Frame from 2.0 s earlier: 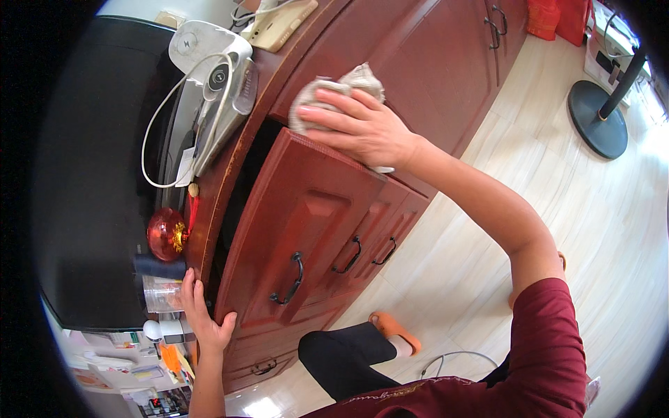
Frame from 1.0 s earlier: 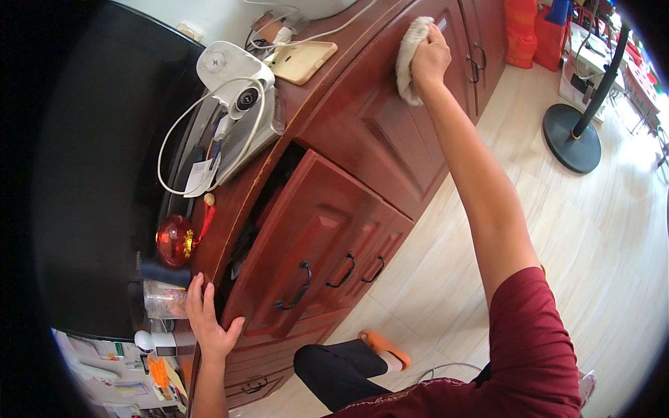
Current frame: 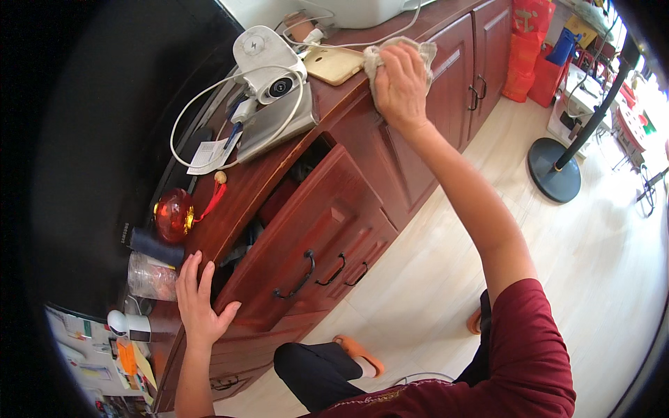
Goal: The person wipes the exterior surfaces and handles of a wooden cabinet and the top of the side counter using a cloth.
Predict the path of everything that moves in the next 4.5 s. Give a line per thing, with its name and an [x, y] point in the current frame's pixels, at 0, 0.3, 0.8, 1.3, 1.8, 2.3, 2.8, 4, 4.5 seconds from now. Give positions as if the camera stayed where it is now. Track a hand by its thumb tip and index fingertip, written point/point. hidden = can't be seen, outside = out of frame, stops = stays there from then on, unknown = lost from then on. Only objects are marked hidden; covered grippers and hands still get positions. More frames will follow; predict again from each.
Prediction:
beige cleaning cloth: [397, 61] [361, 78] [421, 50] [378, 86] [376, 75] [373, 65] [369, 94] [381, 51] [355, 58]
thin white charging cable: [371, 43] [371, 43] [371, 43] [371, 43] [371, 43] [371, 43] [371, 43] [326, 81] [295, 57]
right hand: [382, 70]/[385, 55] [334, 98]/[336, 89] [410, 28]/[409, 26] [342, 63]/[339, 61] [341, 55]/[339, 49] [338, 44]/[335, 44] [359, 77]/[348, 69] [323, 48]/[320, 48] [353, 75]/[346, 54]

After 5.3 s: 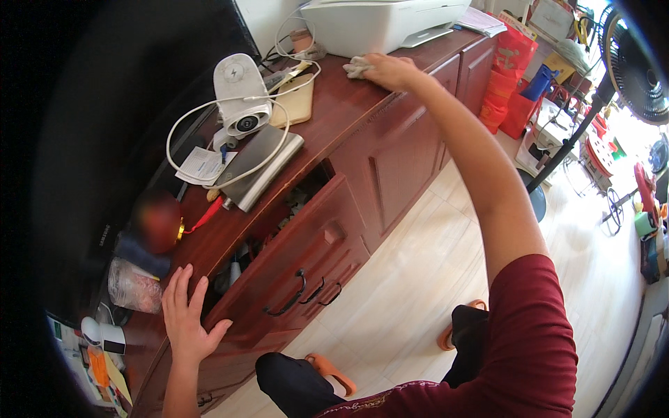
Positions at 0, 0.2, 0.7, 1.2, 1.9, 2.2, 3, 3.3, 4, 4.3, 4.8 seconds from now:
beige cleaning cloth: [361, 68] [395, 55] [407, 62] [374, 80] [380, 63] [346, 79] [337, 58] [359, 90] [316, 68] [306, 98] [310, 100]
left hand: [228, 321]/[203, 277] [231, 318]/[207, 274] [233, 320]/[207, 276] [231, 323]/[207, 278] [232, 323]/[209, 282] [234, 323]/[210, 279] [232, 322]/[212, 282] [233, 322]/[211, 277] [233, 322]/[213, 278] [233, 324]/[212, 279] [226, 293]/[211, 246]
right hand: [364, 71]/[363, 60] [406, 56]/[407, 49] [386, 78]/[380, 73] [374, 77]/[366, 63] [316, 71]/[318, 62] [352, 96]/[354, 94] [328, 78]/[325, 76] [365, 115]/[352, 100] [296, 102]/[295, 90] [310, 123]/[294, 121] [316, 112]/[306, 105]

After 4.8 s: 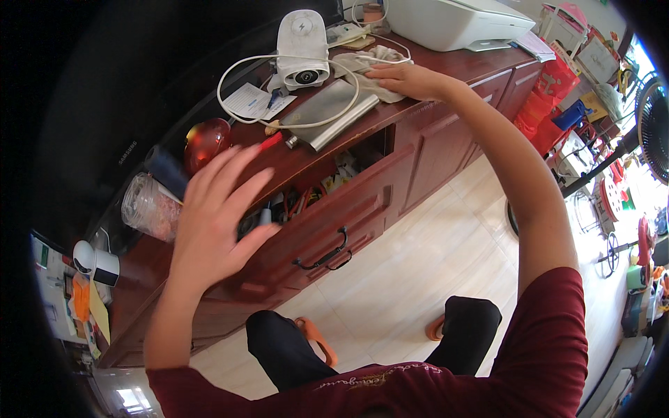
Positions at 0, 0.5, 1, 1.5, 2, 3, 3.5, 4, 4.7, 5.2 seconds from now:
beige cleaning cloth: [371, 71] [385, 80] [322, 114] [357, 87] [353, 44] [367, 70] [405, 84] [417, 91] [468, 225] [429, 249]
steel hip flask: [330, 114] [334, 90] [303, 77] [285, 107] [284, 118] stops
white wireless charging stand: [302, 49] [302, 49] [302, 49] [302, 49] [299, 40] [304, 52] [316, 63] [328, 63] stops
looped white cable: [286, 91] [286, 91] [252, 59] [244, 64] [254, 61] [311, 33] [327, 46] [317, 67] [282, 97] [282, 97]
left hand: [266, 230]/[266, 175] [302, 105]/[331, 90] [281, 81]/[298, 51] [260, 124]/[264, 106] [319, 92]/[320, 68] [271, 56]/[293, 28] [288, 29]/[309, 25] [298, 69]/[325, 52] [360, 321]/[372, 309] [348, 264]/[361, 247]
right hand: [378, 83]/[367, 74] [398, 93]/[387, 82] [326, 142]/[309, 129] [374, 86]/[356, 82] [324, 76]/[312, 67] [377, 88]/[364, 83] [407, 73]/[403, 65] [434, 87]/[433, 81] [495, 216]/[477, 205] [435, 242]/[429, 235]

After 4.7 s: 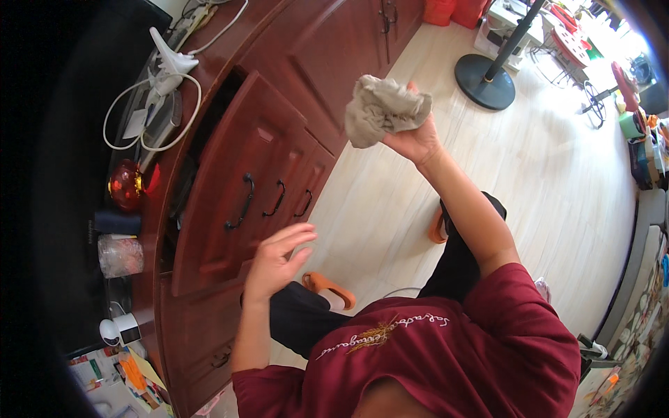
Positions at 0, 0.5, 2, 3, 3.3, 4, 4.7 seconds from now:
beige cleaning cloth: [385, 109] [366, 151] [463, 79] [337, 32] [333, 39] [357, 60] [385, 64]
left hand: [306, 252]/[312, 235] [274, 202]/[276, 181] [440, 263]/[427, 266] [465, 248]/[457, 260] [468, 209]/[469, 219] [439, 166]/[439, 167] [457, 185]/[453, 187]
right hand: [412, 87]/[384, 85] [367, 142]/[362, 137] [477, 66]/[467, 63] [323, 47]/[333, 24] [325, 54]/[333, 33] [345, 65]/[350, 59] [378, 58]/[376, 59]

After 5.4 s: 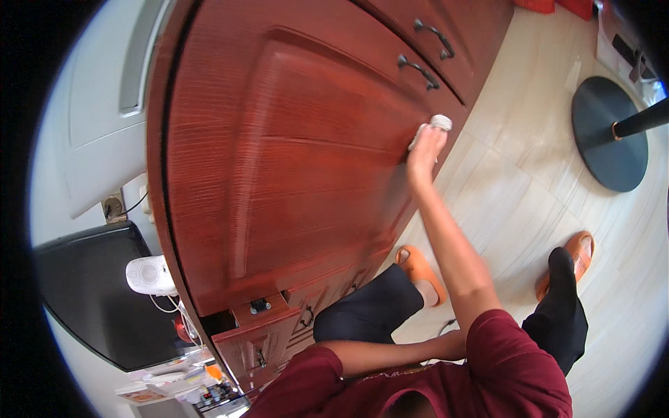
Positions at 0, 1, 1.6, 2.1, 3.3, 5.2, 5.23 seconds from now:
beige cleaning cloth: [433, 130] [250, 25] [264, 59] [395, 121] [411, 67] [455, 133] [454, 131]
left hand: [480, 350]/[486, 343] [489, 357]/[503, 346] [485, 364]/[496, 357] [474, 367]/[482, 351] [482, 356]/[488, 357] [471, 350]/[479, 350] [470, 350]/[478, 350]
right hand: [416, 129]/[416, 129] outside [255, 66]/[257, 20] [392, 109]/[404, 103] [404, 86]/[414, 67] [446, 128]/[449, 125] [443, 126]/[446, 122]

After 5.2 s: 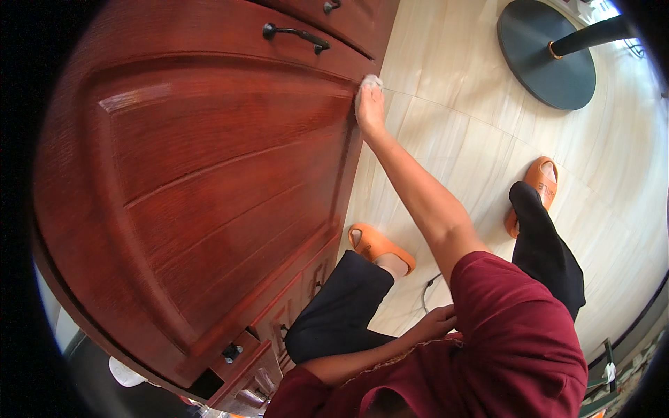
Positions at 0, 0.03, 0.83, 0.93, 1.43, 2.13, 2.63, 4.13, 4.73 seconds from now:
beige cleaning cloth: [370, 88] [368, 85] [370, 66] [372, 64] [374, 82] [348, 143] [362, 96] [306, 250] [337, 221]
left hand: [461, 315]/[468, 310] [459, 315]/[468, 310] [460, 313]/[467, 312] [460, 314]/[467, 312] [457, 315]/[465, 311] [463, 317]/[469, 314] [466, 316]/[472, 317] [474, 342]/[478, 334] [470, 339]/[472, 333]
right hand: [358, 85]/[361, 81] [354, 84]/[357, 78] [356, 72]/[362, 60] [351, 73]/[360, 61] [359, 91]/[371, 82] [331, 163]/[345, 149] [365, 90]/[359, 95] [310, 237]/[311, 237] [342, 207]/[331, 211]

